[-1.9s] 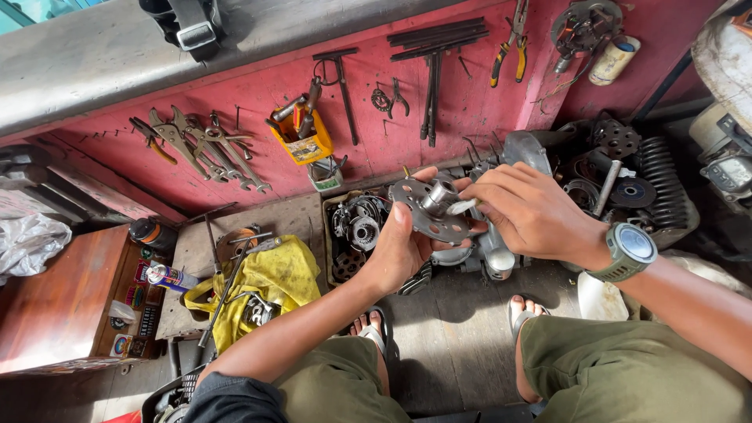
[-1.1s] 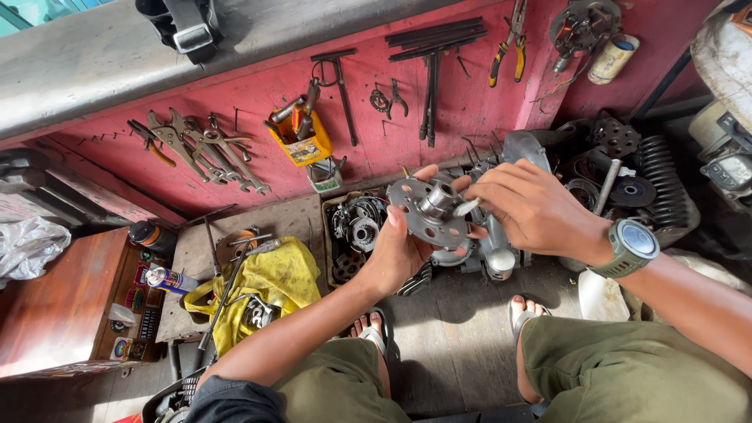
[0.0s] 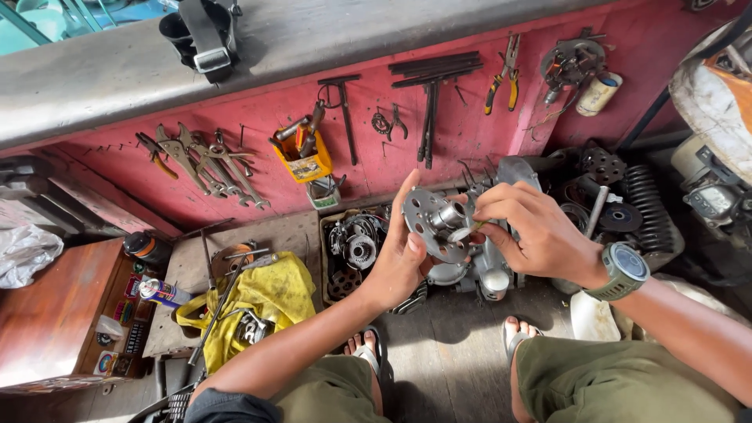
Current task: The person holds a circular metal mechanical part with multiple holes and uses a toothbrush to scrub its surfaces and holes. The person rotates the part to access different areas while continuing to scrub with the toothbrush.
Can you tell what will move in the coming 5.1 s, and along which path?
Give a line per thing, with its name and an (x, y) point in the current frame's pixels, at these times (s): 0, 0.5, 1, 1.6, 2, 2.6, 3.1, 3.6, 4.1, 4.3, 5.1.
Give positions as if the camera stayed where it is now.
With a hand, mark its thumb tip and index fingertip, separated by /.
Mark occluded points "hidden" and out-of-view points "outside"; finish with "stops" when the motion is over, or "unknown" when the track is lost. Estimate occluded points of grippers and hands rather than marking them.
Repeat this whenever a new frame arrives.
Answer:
left hand: (415, 240)/(417, 173) (412, 235)/(407, 182) (441, 254)/(403, 168) (435, 252)/(406, 175) (431, 246)/(405, 173) (433, 250)/(407, 174) (435, 255)/(411, 181) (426, 240)/(411, 179) (454, 258)/(414, 171) stops

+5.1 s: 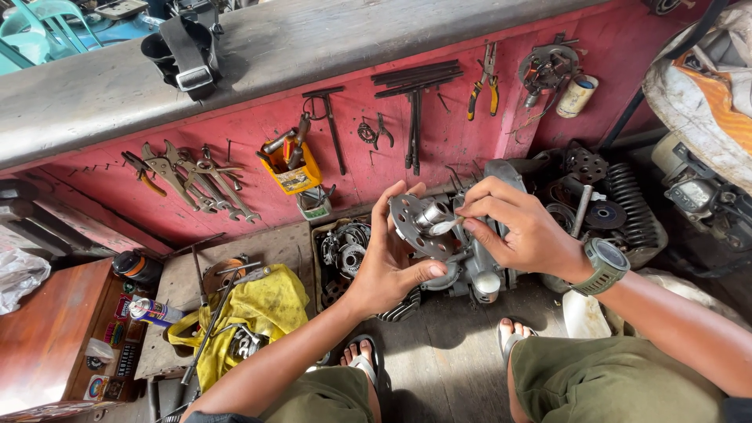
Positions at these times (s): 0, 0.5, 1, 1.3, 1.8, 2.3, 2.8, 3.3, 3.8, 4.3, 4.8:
left hand: (442, 267)/(400, 185) (444, 264)/(397, 182) (444, 263)/(396, 184) (444, 262)/(397, 183) (445, 265)/(398, 186) (440, 261)/(393, 182) (445, 269)/(392, 183) (442, 265)/(391, 189) (441, 265)/(397, 193) (445, 270)/(396, 192) (427, 255)/(395, 189)

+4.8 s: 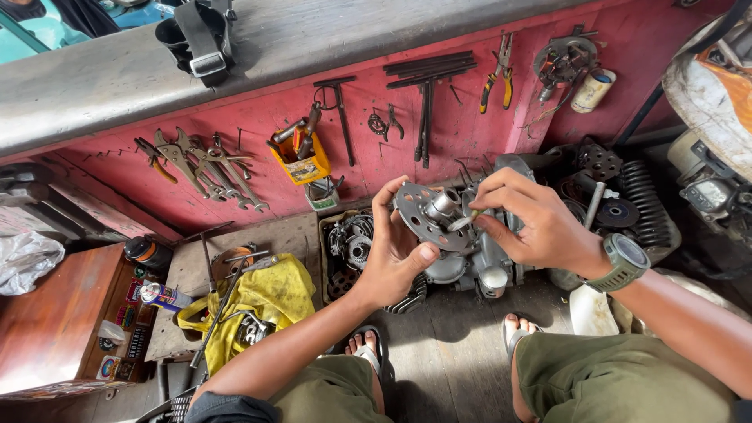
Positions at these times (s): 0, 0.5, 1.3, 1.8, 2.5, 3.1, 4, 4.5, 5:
white and green toothbrush: (470, 217) (468, 223) (469, 222) (470, 224) (470, 224) (469, 225) (468, 230) (469, 225) (462, 235)
left hand: (436, 248)/(405, 180) (428, 253)/(410, 179) (418, 252)/(407, 173) (432, 261)/(411, 176) (439, 263)/(409, 176) (438, 264)/(409, 174) (409, 242)/(420, 179) (394, 236)/(420, 181) (388, 234)/(426, 187)
right hand: (476, 214)/(472, 208) (475, 218)/(468, 212) (476, 219)/(473, 212) (477, 221)/(472, 215) (477, 221)/(473, 215) (475, 223)/(472, 216) (475, 226)/(472, 217) (473, 222)/(474, 213) (469, 229)/(469, 221)

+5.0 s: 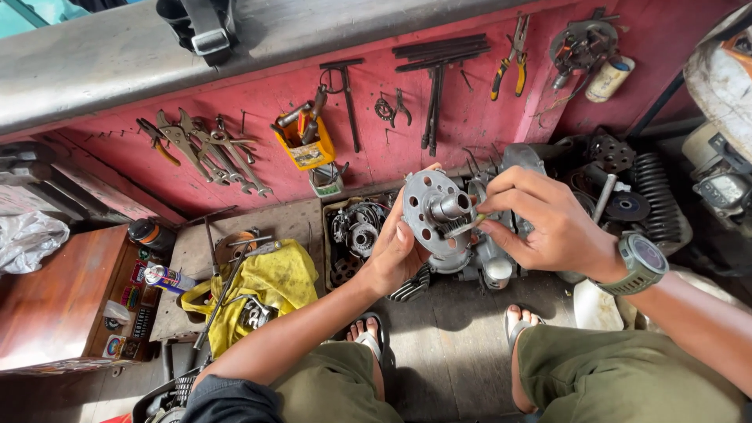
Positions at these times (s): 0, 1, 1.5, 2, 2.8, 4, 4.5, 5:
left hand: (397, 221)/(436, 173) (414, 246)/(428, 165) (446, 263)/(407, 163) (460, 264)/(412, 166) (463, 260)/(411, 169) (466, 258)/(410, 169) (467, 257)/(407, 170) (475, 262)/(419, 173)
right hand: (480, 218)/(480, 210) (481, 220)/(478, 212) (480, 216)/(480, 212) (481, 222)/(485, 222) (489, 220)/(489, 220) (479, 226)/(496, 233) (485, 226)/(499, 232) (478, 226)/(494, 236)

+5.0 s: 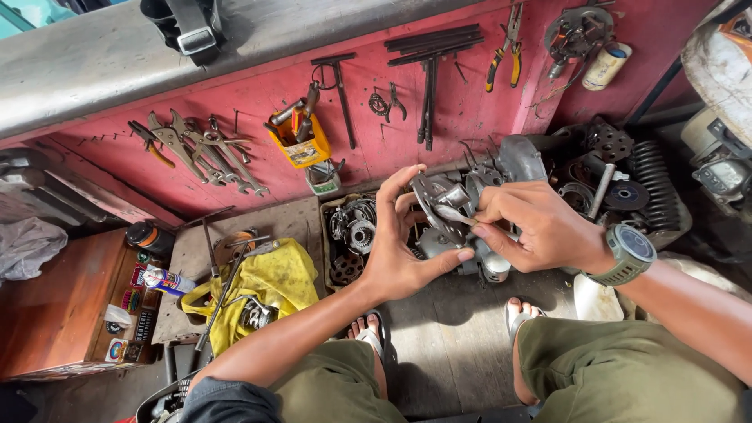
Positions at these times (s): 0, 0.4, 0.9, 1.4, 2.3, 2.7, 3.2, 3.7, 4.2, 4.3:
round metal plate with holes and central hub: (438, 207) (449, 211) (453, 217) (457, 220) (448, 230) stops
white and green toothbrush: (465, 220) (485, 185) (481, 200) (501, 184) (491, 187) (487, 187) (486, 187) (488, 187) (482, 196) (486, 190)
left hand: (473, 257)/(414, 168) (470, 264)/(429, 167) (446, 268)/(439, 169) (432, 241)/(441, 169) (425, 231)/(461, 175) (426, 243)/(460, 178) (433, 245)/(457, 190) (427, 240)/(463, 190) (434, 250)/(460, 187) (431, 250)/(461, 188)
right hand: (476, 221)/(492, 230) (497, 197)/(502, 199) (493, 188)/(476, 189) (493, 193)/(490, 188) (484, 201)/(484, 193) (482, 201)/(478, 186) (486, 192)/(481, 181) (488, 189)/(483, 182) (482, 200)/(474, 194) (486, 194)/(478, 188)

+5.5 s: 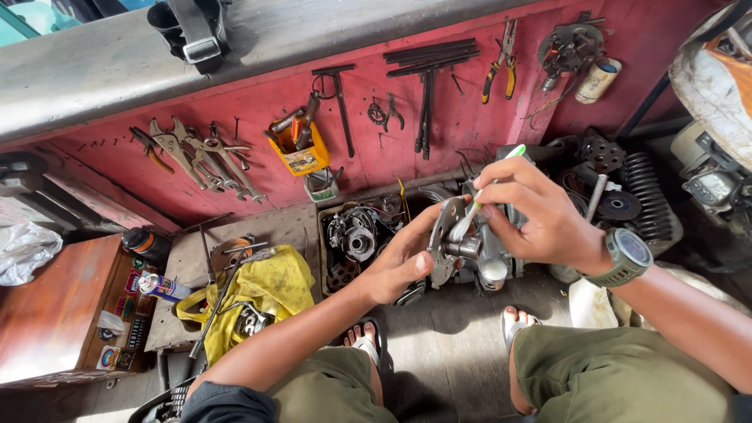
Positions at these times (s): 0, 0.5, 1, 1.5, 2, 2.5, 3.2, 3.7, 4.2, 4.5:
left hand: (430, 259)/(466, 197) (430, 261)/(467, 199) (425, 259)/(469, 200) (426, 256)/(468, 203) (424, 259)/(469, 206) (423, 254)/(466, 206) (420, 254)/(466, 204) (414, 250)/(464, 209) (415, 245)/(465, 213) (414, 248)/(464, 217)

